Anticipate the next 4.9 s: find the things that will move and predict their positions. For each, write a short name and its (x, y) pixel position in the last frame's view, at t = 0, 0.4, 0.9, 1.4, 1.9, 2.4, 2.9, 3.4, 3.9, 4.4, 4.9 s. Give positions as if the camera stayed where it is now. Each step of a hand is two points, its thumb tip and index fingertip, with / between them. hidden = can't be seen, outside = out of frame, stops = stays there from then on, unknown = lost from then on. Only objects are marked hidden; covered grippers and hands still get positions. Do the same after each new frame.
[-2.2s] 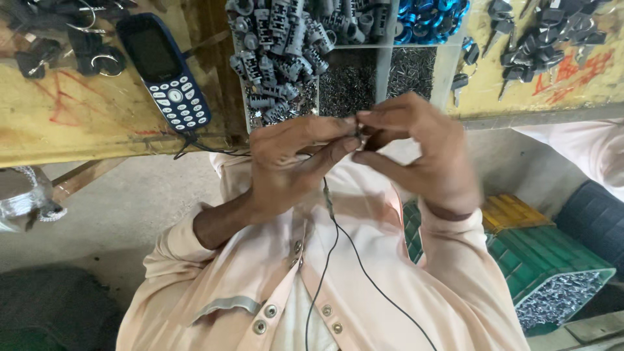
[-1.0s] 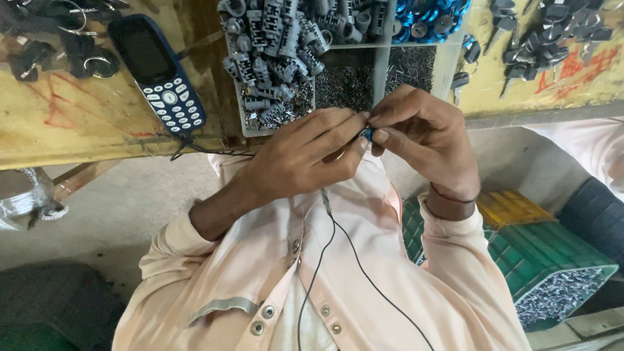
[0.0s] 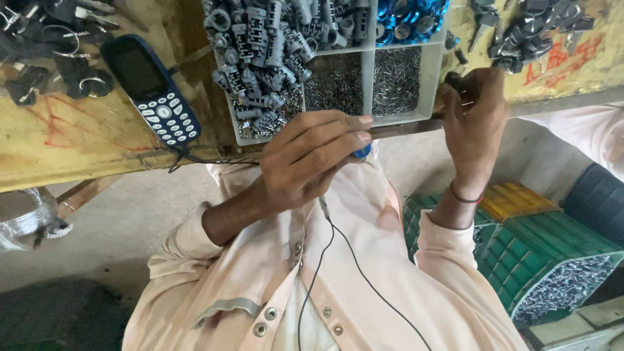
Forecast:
black key pair with blue-capped lock cylinder: (456, 70) (424, 104) (373, 108) (392, 116) (378, 128) (384, 187) hidden hidden hidden hidden hidden
grey lock cylinder: (349, 141) (349, 142) (337, 140) (335, 146) (338, 156) (346, 150) hidden hidden hidden hidden hidden
blue lock cap: (362, 151) (356, 141) (348, 141) (353, 146) (354, 158) (357, 154) hidden hidden hidden hidden hidden
left hand: (359, 153)/(359, 135) (353, 144)/(352, 125) (346, 148)/(344, 126) (352, 153)/(352, 128) (347, 162)/(344, 142) (328, 156)/(334, 143) (284, 129)/(286, 125) (280, 136)/(283, 126) (287, 135)/(288, 128) (333, 131)/(330, 107) (337, 126)/(344, 116)
right hand: (454, 83)/(472, 74) (377, 131)/(427, 118) (338, 156)/(366, 111) (386, 135)/(408, 128) (368, 145)/(385, 136) (386, 210)/(367, 167) (336, 108)/(344, 97) (344, 101)/(343, 92) (360, 90)/(363, 88) (364, 110)/(364, 106) (356, 128)/(357, 122)

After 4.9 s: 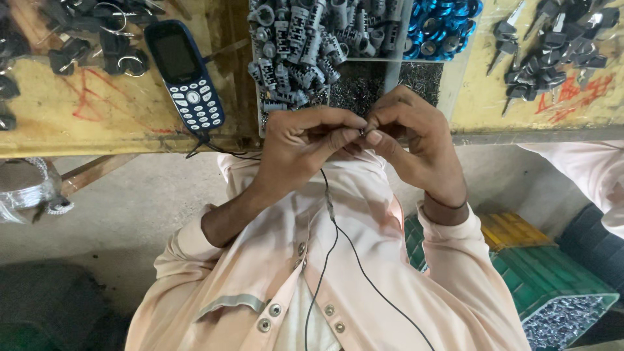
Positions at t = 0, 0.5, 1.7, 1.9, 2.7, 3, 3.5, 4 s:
left hand: (353, 132)/(360, 123) (344, 141)/(350, 131) (365, 137)/(364, 129) (368, 140)/(370, 135) (366, 149)/(368, 136) (364, 146)/(369, 141) (358, 140)/(363, 141) (360, 155)/(363, 154)
right hand: (370, 136)/(372, 130) (369, 140)/(378, 128) (410, 114)/(417, 110) (380, 150)/(383, 140) (380, 154)/(384, 145) (373, 145)/(385, 137) (368, 145)/(374, 138) (373, 155)/(379, 146)

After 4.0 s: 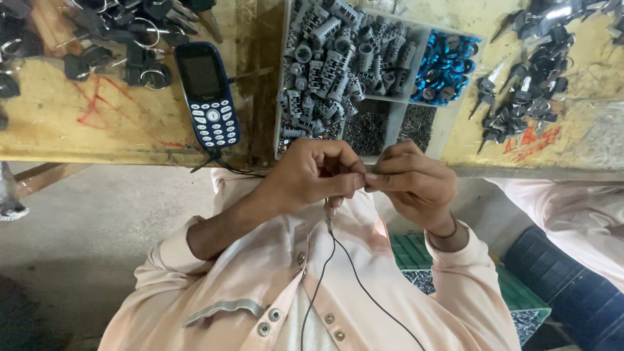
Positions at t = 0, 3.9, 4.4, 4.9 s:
left hand: (359, 180)/(360, 179) (355, 179)/(360, 170) (351, 172)/(354, 164) (355, 162)/(354, 157)

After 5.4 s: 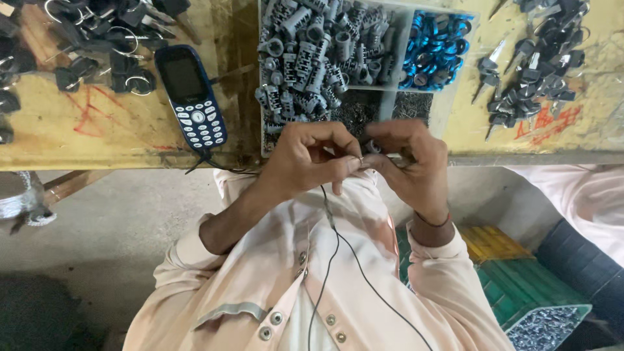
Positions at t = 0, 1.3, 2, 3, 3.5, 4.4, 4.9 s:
grey lock cylinder: (372, 147) (358, 158) hidden (361, 160) hidden hidden hidden
blue lock cap: hidden hidden hidden (368, 156) (366, 182) (365, 171) (367, 172)
pair of black keys on a ring: (488, 73) (488, 73) (488, 73) (488, 73) (488, 73) (415, 135) (378, 166)
left hand: (352, 165)/(353, 163) (350, 167)/(343, 164) (355, 164)/(360, 156) (353, 169)/(355, 166) (356, 183)/(364, 164) (355, 173)/(367, 155) (357, 179)/(366, 157)
right hand: (366, 152)/(378, 126) (371, 159)/(364, 152) (432, 63)/(435, 60) (377, 157)/(383, 151) (394, 158)/(390, 133) (400, 168)/(386, 159) (386, 167)/(384, 143)

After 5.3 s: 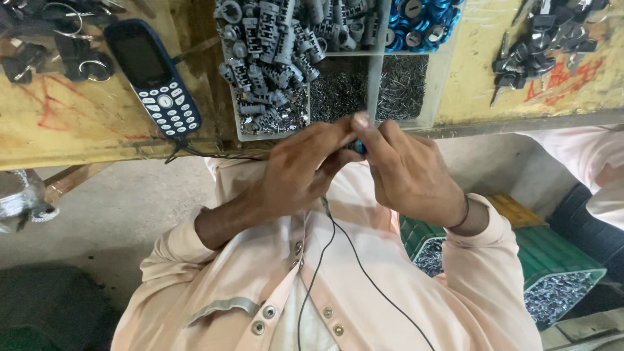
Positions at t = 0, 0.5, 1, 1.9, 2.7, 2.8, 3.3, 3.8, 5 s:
grey lock cylinder: hidden (358, 141) (359, 139) (463, 46) stops
blue lock cap: (359, 146) (370, 142) (368, 142) (459, 60) stops
pair of black keys on a ring: (381, 144) (392, 146) (385, 154) (454, 79) stops
left hand: (353, 159)/(356, 121) (369, 157)/(372, 112) (370, 148)/(371, 97) (307, 131)/(311, 113) (288, 131)/(288, 122) (290, 131)/(289, 122) (295, 135)/(285, 120) (323, 133)/(326, 117) (341, 135)/(342, 126)
right hand: (377, 151)/(370, 110) (387, 148)/(395, 99) (396, 138)/(401, 117) (460, 101)/(475, 60) (356, 100)/(359, 90) (345, 103)/(349, 96) (339, 108)/(342, 98) (359, 104)/(361, 97) (356, 133)/(363, 116)

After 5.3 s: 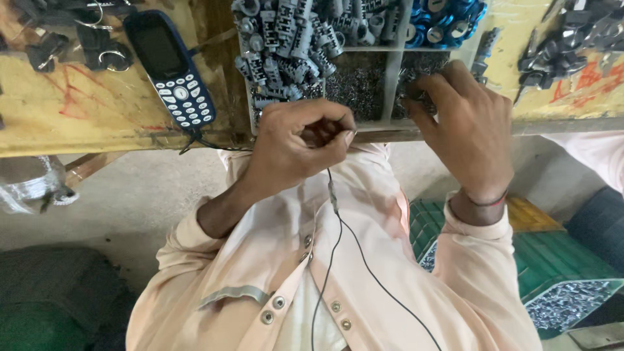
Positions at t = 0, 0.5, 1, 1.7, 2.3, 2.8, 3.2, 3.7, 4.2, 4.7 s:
grey lock cylinder: hidden hidden hidden hidden hidden (395, 61) (378, 129) (381, 119) (387, 132) (370, 135)
left hand: (348, 136)/(348, 126) (351, 139)/(351, 129) (353, 133)/(360, 126) (351, 137)/(356, 134) (355, 141)/(360, 136) (359, 137)/(364, 132) (363, 138)/(356, 135) (357, 134)/(355, 132) (358, 140)/(357, 137) (357, 135)/(350, 136)
right hand: (409, 100)/(418, 93) (431, 98)/(438, 93) (374, 136)/(378, 131) (382, 64)/(391, 45) (394, 43)/(382, 27) (400, 75)/(398, 36) (378, 127)/(381, 109) (386, 131)/(400, 86) (376, 131)/(377, 110) (385, 126)/(374, 122)

